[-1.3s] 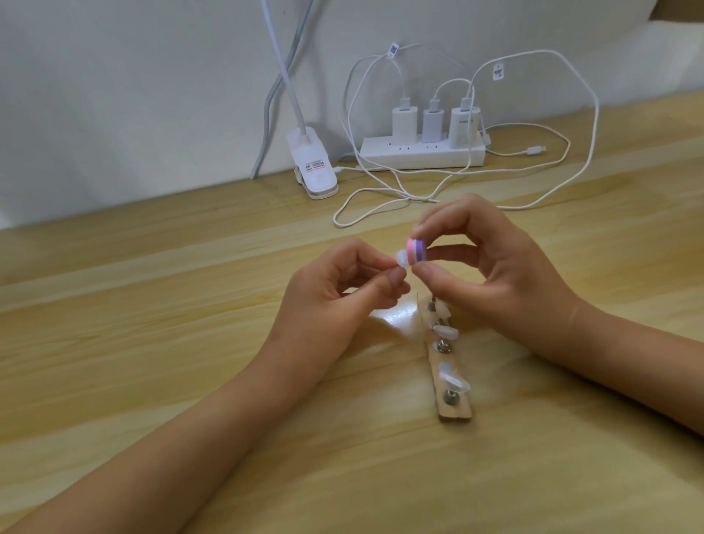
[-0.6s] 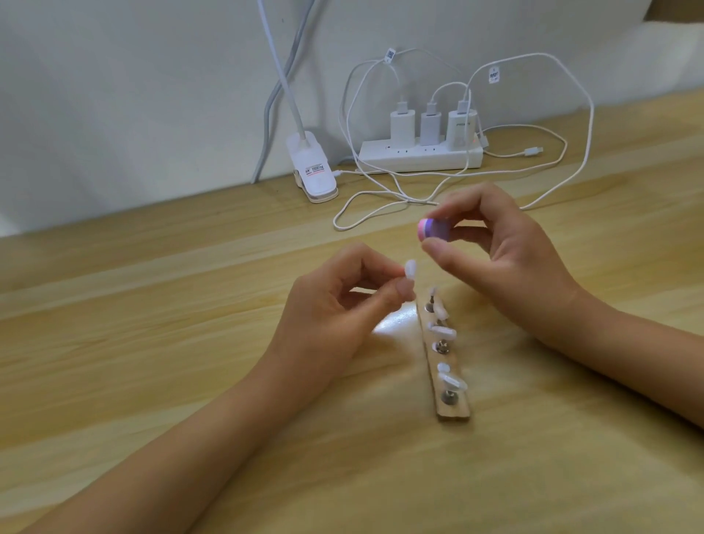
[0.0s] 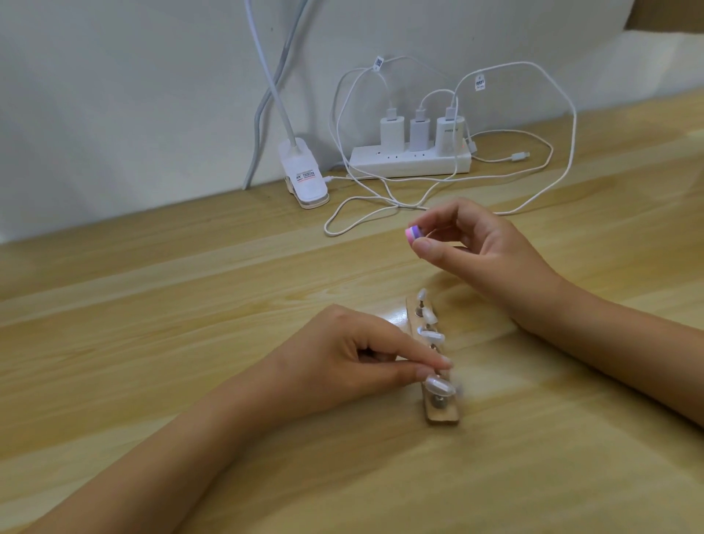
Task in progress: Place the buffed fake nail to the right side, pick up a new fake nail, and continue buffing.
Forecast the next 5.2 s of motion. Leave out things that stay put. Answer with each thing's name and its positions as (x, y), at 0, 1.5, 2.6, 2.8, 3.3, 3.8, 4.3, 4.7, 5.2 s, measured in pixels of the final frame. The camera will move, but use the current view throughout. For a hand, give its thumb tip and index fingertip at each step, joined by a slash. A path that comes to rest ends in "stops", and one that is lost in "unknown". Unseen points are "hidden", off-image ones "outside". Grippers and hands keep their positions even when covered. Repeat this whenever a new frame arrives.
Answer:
pink and purple round nail buffer: (414, 233) (435, 232) (427, 237) (426, 238) (423, 241) (423, 242) (422, 243) (420, 240) (421, 225)
white fake nail on metal stand: hidden (464, 367) (464, 367) (464, 367) (445, 343) (446, 350) (434, 359) stops
white fake nail on metal stand: (439, 389) (505, 483) (494, 465) (494, 465) (494, 465) (494, 465) (494, 465) (494, 465) (482, 367)
left hand: (433, 373)/(448, 354) (500, 454)/(479, 443) (426, 353)/(431, 351) (432, 362)/(445, 350) (417, 343)/(415, 350) (420, 352)/(411, 354) (399, 348)/(390, 359) (472, 454)/(453, 422) (475, 363)/(473, 370)
right hand: (411, 243)/(412, 230) (433, 236)/(423, 228) (425, 239)/(415, 233) (424, 240)/(414, 234) (421, 242)/(413, 238) (419, 245)/(412, 239) (419, 248)/(411, 242) (412, 247)/(410, 238) (417, 231)/(407, 217)

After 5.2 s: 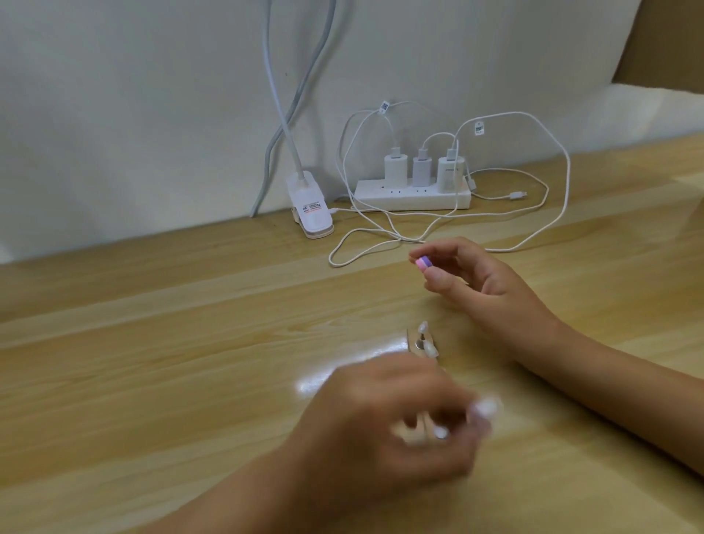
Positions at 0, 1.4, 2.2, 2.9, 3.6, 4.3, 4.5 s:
pink and purple round nail buffer: (424, 263) (404, 314) (408, 319) (405, 295) (405, 298) (403, 318) (405, 304)
white fake nail on metal stand: (484, 411) hidden hidden (395, 312) (388, 307) hidden hidden
left hand: (477, 406)/(475, 412) (403, 332)/(403, 335) (402, 329)/(401, 332) (397, 323)/(395, 326) (397, 318)/(388, 320) (396, 318)/(391, 325) (397, 320)/(393, 326)
right hand: (420, 270)/(411, 255) (408, 316)/(384, 302) (411, 315)/(386, 305) (407, 311)/(386, 287) (398, 313)/(397, 286) (395, 323)/(382, 295) (398, 310)/(390, 286)

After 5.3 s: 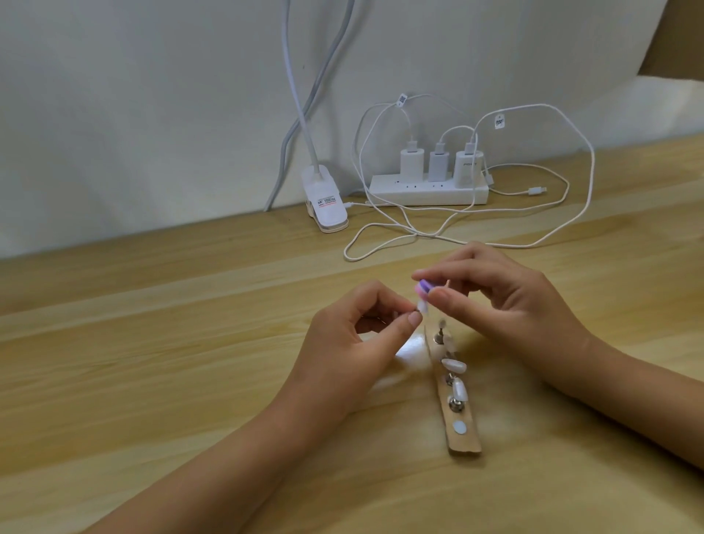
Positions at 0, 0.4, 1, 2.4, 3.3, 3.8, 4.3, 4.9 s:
pink and purple round nail buffer: (426, 288) (432, 293) (427, 287) (428, 295) (418, 291) (420, 310) (429, 283) (429, 282)
white fake nail on metal stand: (421, 306) (417, 301) (416, 305) (416, 305) (409, 297) (412, 300) (415, 303) (406, 297)
left hand: (421, 319)/(416, 324) (416, 314)/(412, 314) (417, 317)/(412, 317) (423, 315)/(416, 320) (411, 309)/(430, 299) (419, 313)/(430, 314) (416, 313)/(430, 318) (414, 303)/(415, 303)
right hand: (430, 301)/(415, 278) (444, 296)/(439, 270) (441, 291)/(423, 263) (428, 301)/(406, 279) (440, 294)/(404, 275) (440, 298)/(400, 288) (438, 277)/(415, 265) (432, 294)/(415, 257)

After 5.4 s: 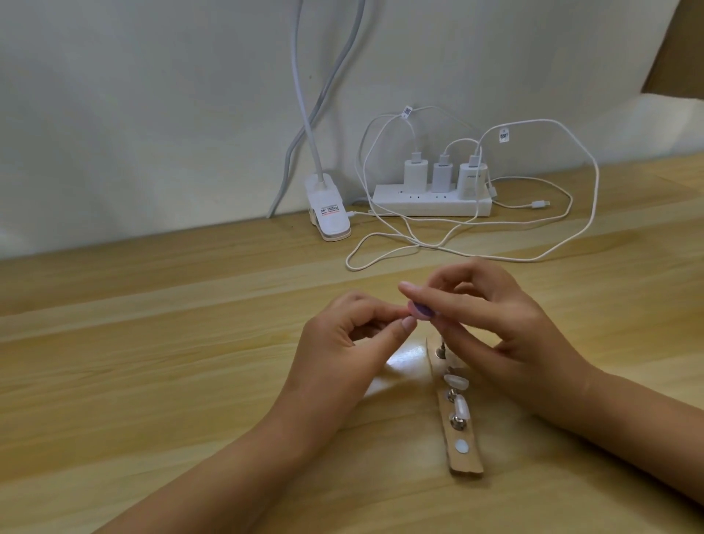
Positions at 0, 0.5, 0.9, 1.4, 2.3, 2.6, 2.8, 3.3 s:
pink and purple round nail buffer: (422, 309) (419, 306) (436, 291) (420, 306) (445, 268) (421, 303) (421, 307) (425, 313)
left hand: (412, 325)/(419, 320) (412, 323)/(419, 323) (413, 326)/(417, 326) (412, 320)/(422, 322) (408, 311)/(415, 312) (413, 314)/(413, 312) (411, 314)/(402, 317) (412, 325)/(409, 326)
right hand: (432, 315)/(402, 282) (434, 311)/(405, 281) (446, 302)/(410, 297) (435, 309)/(413, 289) (458, 287)/(448, 237) (426, 316)/(412, 282) (422, 318)/(414, 284) (428, 321)/(406, 283)

